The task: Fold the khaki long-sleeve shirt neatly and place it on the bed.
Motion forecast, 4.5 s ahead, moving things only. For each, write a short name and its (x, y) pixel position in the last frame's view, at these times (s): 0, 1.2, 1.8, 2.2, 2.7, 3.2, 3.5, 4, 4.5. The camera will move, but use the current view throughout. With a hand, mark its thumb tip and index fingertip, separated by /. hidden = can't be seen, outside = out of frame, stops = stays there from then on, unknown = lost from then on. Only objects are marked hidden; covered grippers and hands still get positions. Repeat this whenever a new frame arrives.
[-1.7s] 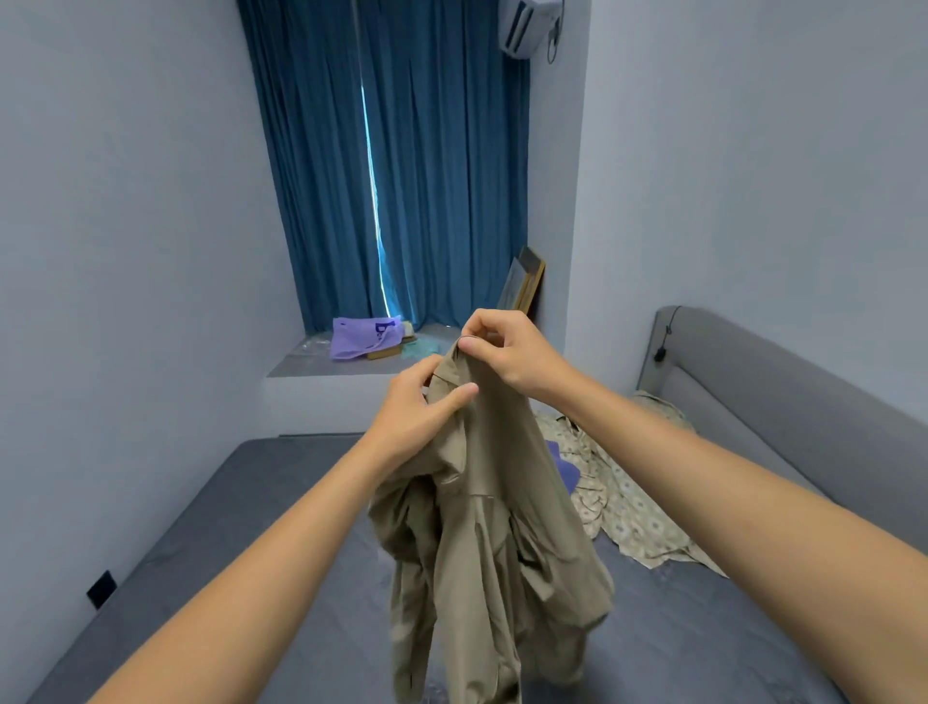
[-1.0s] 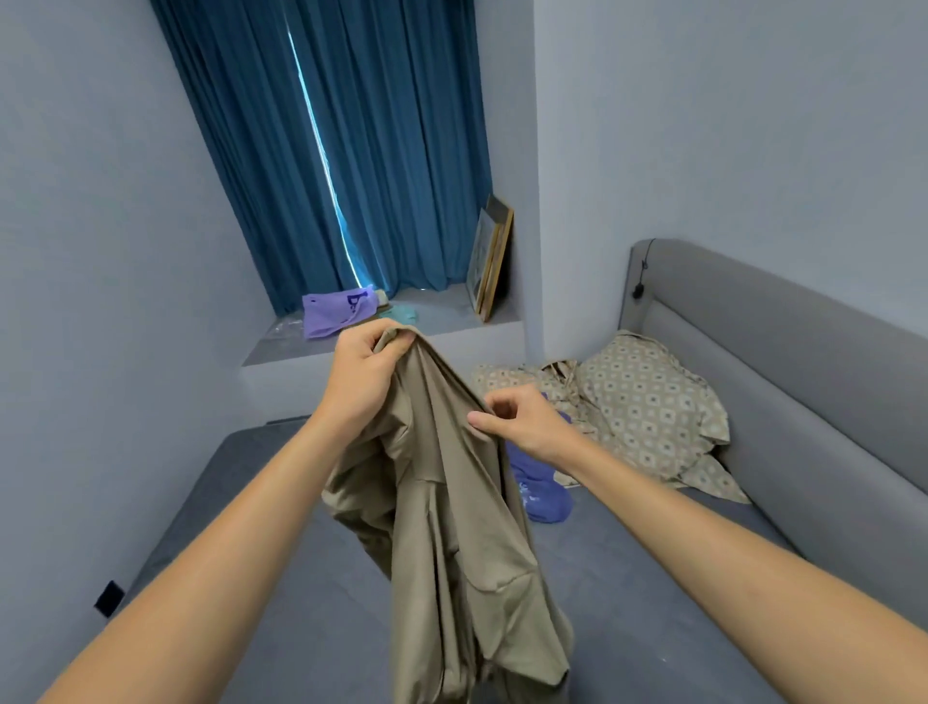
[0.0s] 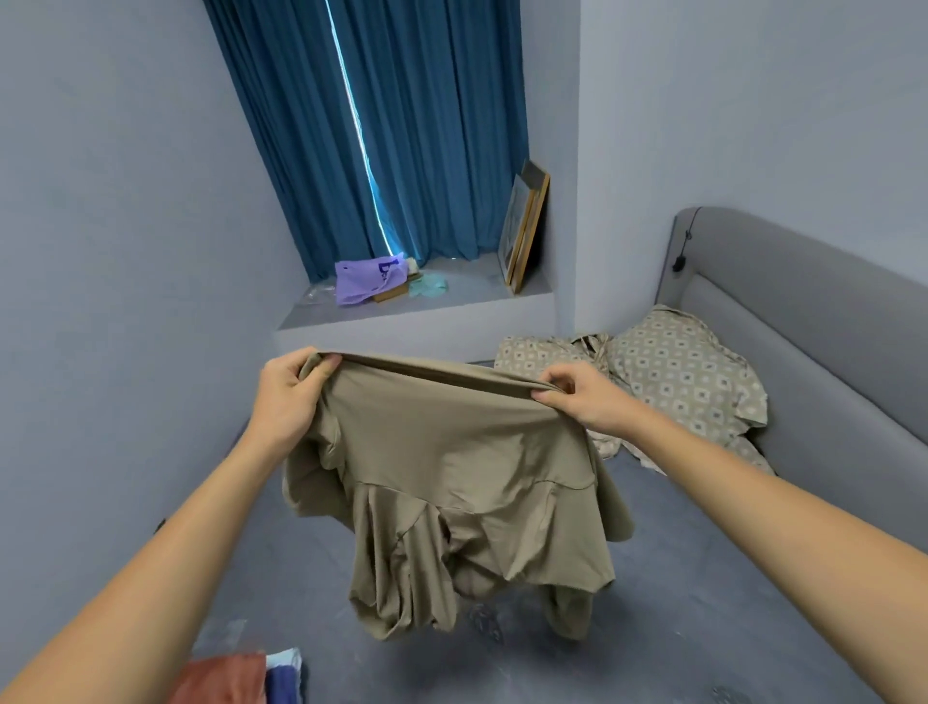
khaki long-sleeve hooded shirt: (457, 479) (495, 579) (503, 599) (503, 599) (506, 601) (506, 593) (497, 568) (488, 487) (472, 431)
left hand: (335, 357)/(332, 381) (432, 503)/(419, 518) (451, 573)/(452, 559) (445, 589)/(458, 559) (447, 576)/(453, 572) (441, 571)/(441, 566) (436, 533)/(434, 527) (410, 435)/(410, 430) (388, 346)/(391, 347)
right hand: (531, 393)/(537, 403) (532, 484)/(547, 487) (519, 563)/(516, 547) (535, 602)/(526, 569) (534, 583)/(527, 579) (538, 554)/(531, 553) (539, 497)/(534, 500) (544, 397)/(541, 407) (554, 350)/(554, 350)

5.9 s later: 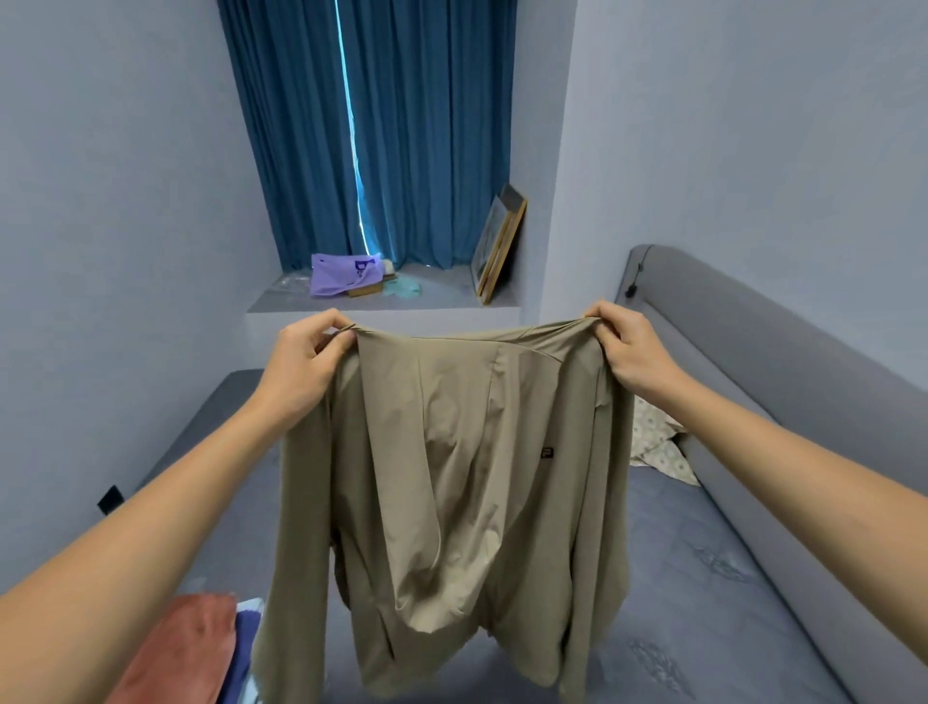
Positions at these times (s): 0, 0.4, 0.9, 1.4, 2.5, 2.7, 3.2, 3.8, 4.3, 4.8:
khaki long-sleeve hooded shirt: (457, 501) (486, 505) (495, 588) (498, 596) (500, 592) (496, 591) (504, 580) (510, 568) stops
left hand: (351, 333)/(359, 343) (409, 381)/(417, 386) (435, 475)/(437, 480) (494, 483)/(493, 474) (574, 512)/(567, 508) (576, 501)/(568, 501) (589, 495)/(582, 498) (625, 516)/(614, 515) (645, 517)/(633, 518) (648, 512)/(639, 515)
right hand: (595, 326)/(582, 333) (565, 376)/(555, 381) (528, 465)/(527, 471) (537, 482)/(540, 485) (584, 513)/(590, 522) (599, 530)/(602, 533) (634, 533)/(639, 539) (665, 539)/(667, 546) (681, 546)/(681, 552) (699, 555)/(708, 563)

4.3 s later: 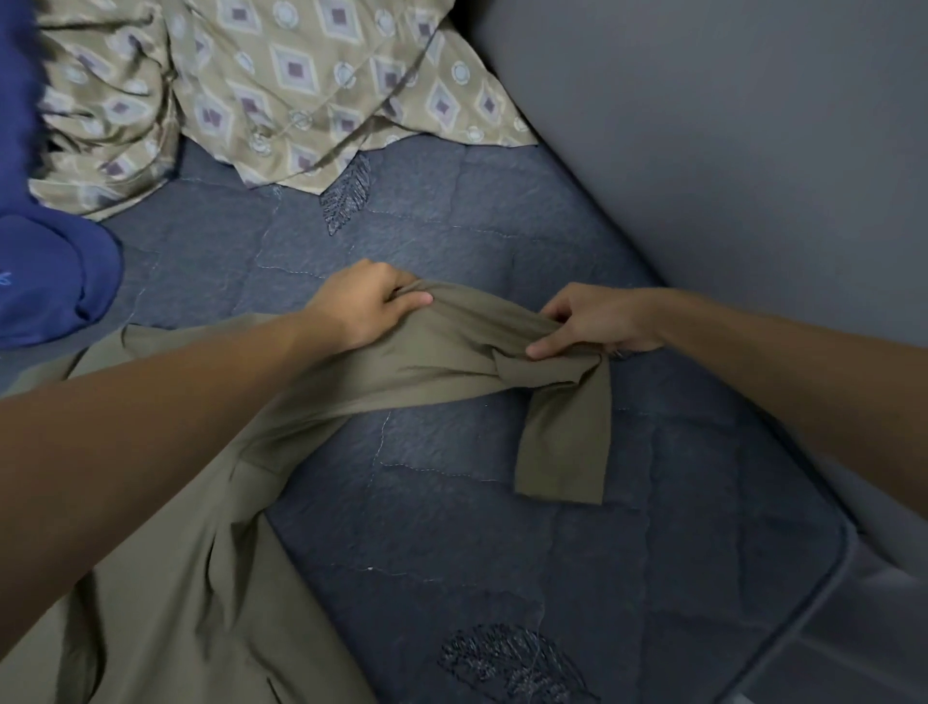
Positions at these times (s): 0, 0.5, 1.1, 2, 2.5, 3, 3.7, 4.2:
khaki long-sleeve hooded shirt: (145, 573) (154, 570) (157, 627) (157, 627) (175, 684) outside outside (118, 703)
left hand: (428, 298)/(398, 314) (432, 278)/(415, 290) (407, 284)/(389, 267) outside outside outside outside outside
right hand: (524, 357)/(525, 356) (563, 344)/(584, 356) (540, 321)/(539, 290) outside outside outside outside outside

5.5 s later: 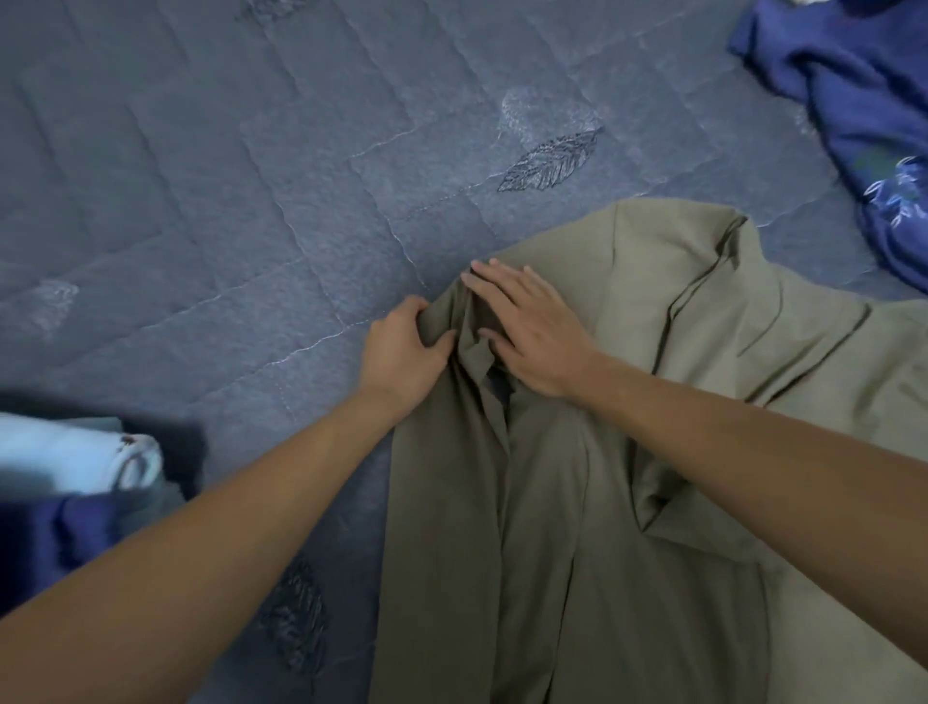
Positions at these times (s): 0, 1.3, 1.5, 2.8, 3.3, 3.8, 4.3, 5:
khaki long-sleeve hooded shirt: (703, 552) (633, 554) (623, 550) (497, 499) (462, 459) (433, 432) (373, 432) (573, 415)
left hand: (453, 333)/(438, 324) (329, 335)/(306, 315) (313, 294)/(293, 300) (272, 238)/(271, 262) (216, 234)/(219, 263) (139, 264)/(124, 285) (76, 225)/(82, 255) (172, 218)/(178, 261)
right hand: (485, 331)/(471, 276) (417, 241)/(420, 243) (414, 227)/(418, 231) (316, 254)/(323, 250) (317, 207)/(318, 217) (308, 199)/(325, 205) (286, 213)/(297, 205) (209, 304)/(265, 245)

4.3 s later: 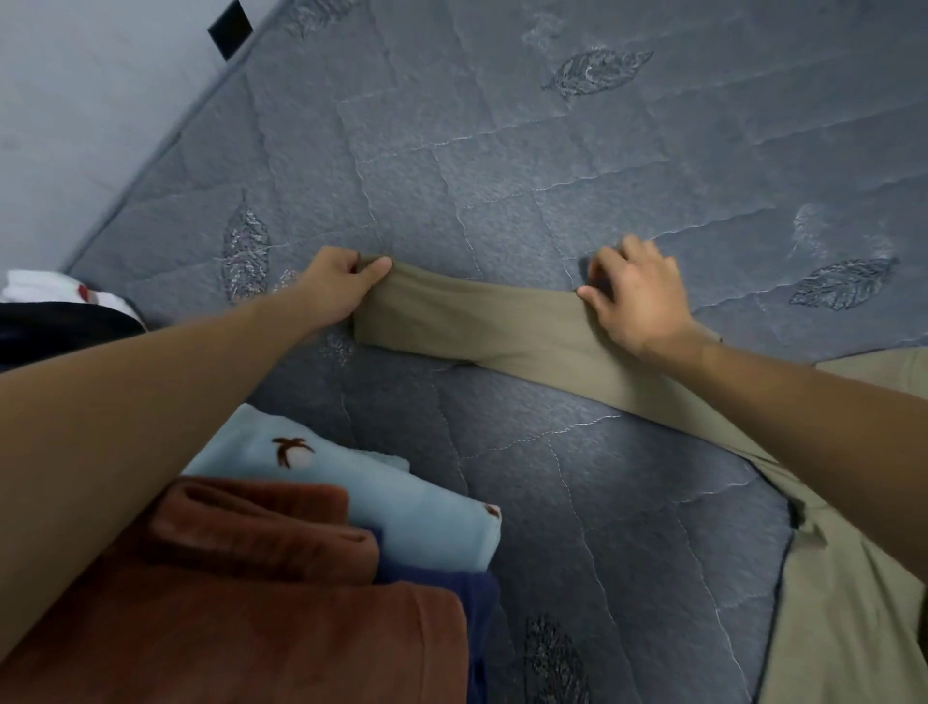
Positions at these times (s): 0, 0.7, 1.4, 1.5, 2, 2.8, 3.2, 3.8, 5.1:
khaki long-sleeve hooded shirt: (856, 595) outside outside (881, 682) (881, 649) outside outside outside outside
left hand: (388, 262)/(378, 287) (538, 291)/(519, 328) (895, 476)/(882, 464) (903, 512)/(902, 498) outside outside outside outside outside
right hand: (588, 288)/(600, 282) (564, 382)/(590, 323) outside outside outside outside outside outside outside

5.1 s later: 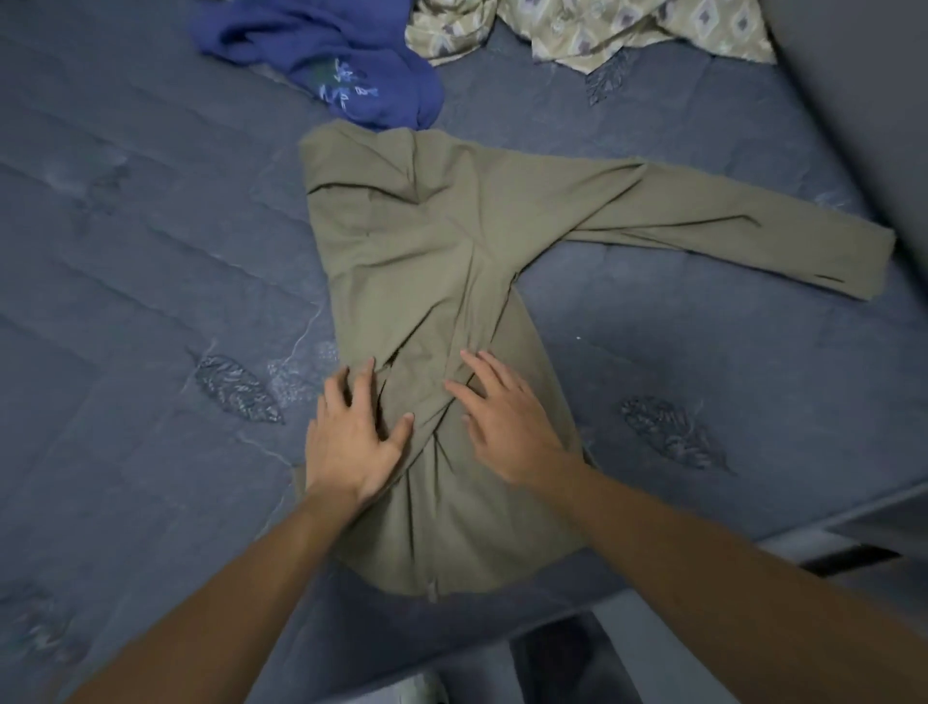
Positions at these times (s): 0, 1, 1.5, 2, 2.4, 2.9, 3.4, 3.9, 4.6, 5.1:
khaki long-sleeve hooded shirt: (435, 334) (441, 331) (458, 323) (458, 341) (449, 337) (449, 337) (449, 325) (433, 320) (403, 327) (394, 303)
left hand: (408, 418)/(368, 367) (419, 567)/(407, 542) (453, 534)/(443, 546) (449, 570)/(409, 558) (572, 451)/(544, 393) (770, 285)/(760, 226) (814, 298)/(792, 242) (842, 279)/(762, 255) (643, 224)/(656, 229) (559, 200)/(574, 212)
right hand: (469, 414)/(449, 380) (489, 498)/(479, 498) (577, 472)/(600, 496) (609, 487)/(623, 478) (679, 384)/(685, 362) (836, 248)/(838, 206) (836, 249)/(834, 214) (823, 225)/(807, 225) (713, 224)/(701, 193) (677, 190)/(696, 173)

